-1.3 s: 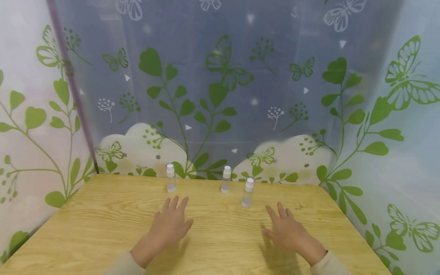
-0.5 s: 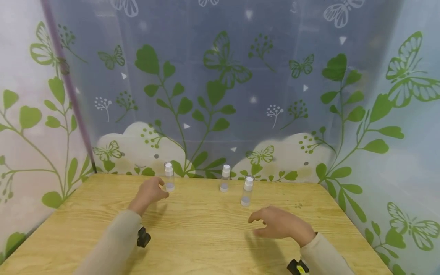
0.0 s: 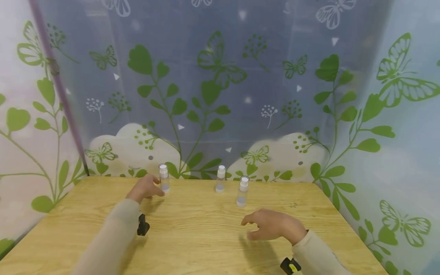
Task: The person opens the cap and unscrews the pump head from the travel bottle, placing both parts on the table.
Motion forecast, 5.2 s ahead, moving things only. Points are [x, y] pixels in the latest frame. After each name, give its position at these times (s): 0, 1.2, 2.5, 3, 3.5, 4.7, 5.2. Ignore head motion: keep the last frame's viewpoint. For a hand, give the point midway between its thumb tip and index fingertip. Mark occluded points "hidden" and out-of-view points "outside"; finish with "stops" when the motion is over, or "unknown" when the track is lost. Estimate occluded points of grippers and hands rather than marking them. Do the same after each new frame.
clear travel bottle: [164, 183] [167, 190] [187, 232] [193, 241] [197, 247] [205, 247] [205, 248]
clear plastic cap: [163, 169] [170, 173] [202, 221] [210, 231] [214, 236] [222, 238] [222, 238]
white pump head: [164, 171] [169, 175] [198, 224] [205, 234] [209, 239] [217, 240] [218, 240]
left hand: [164, 186] [172, 190] [188, 236] [194, 244] [198, 249] [209, 248] [210, 249]
right hand: [243, 228] [242, 226] [232, 217] [222, 224] [216, 228] [215, 236] [214, 236]

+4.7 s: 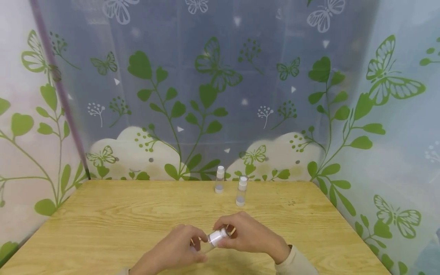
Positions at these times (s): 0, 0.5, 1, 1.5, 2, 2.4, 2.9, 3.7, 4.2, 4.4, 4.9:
clear travel bottle: [206, 245] [205, 246] [205, 245] [197, 236] [195, 235] [195, 235] [194, 236] [197, 244] stops
clear plastic cap: [221, 235] [221, 235] [222, 234] [234, 220] [234, 225] [235, 229] [248, 225] [262, 215] [267, 205] [269, 203] [274, 201]
white pump head: [217, 238] [217, 238] [216, 237] [210, 228] [208, 225] [207, 227] [206, 228] [209, 236] stops
left hand: [209, 246] [210, 247] [210, 247] [203, 240] [200, 237] [199, 239] [198, 239] [200, 245] stops
right hand: [214, 234] [214, 235] [215, 233] [231, 217] [231, 223] [234, 226] [245, 224] [260, 212] [266, 204] [267, 202] [273, 199]

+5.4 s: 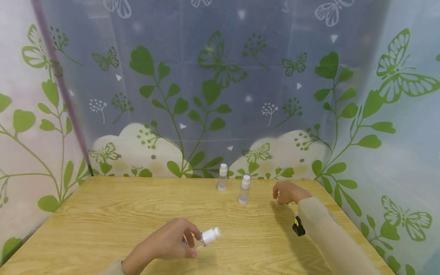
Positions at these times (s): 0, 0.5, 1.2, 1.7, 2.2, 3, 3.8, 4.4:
right hand: [275, 198] [270, 198] [270, 195] [267, 188] [260, 190] [234, 205] [218, 227] [212, 234]

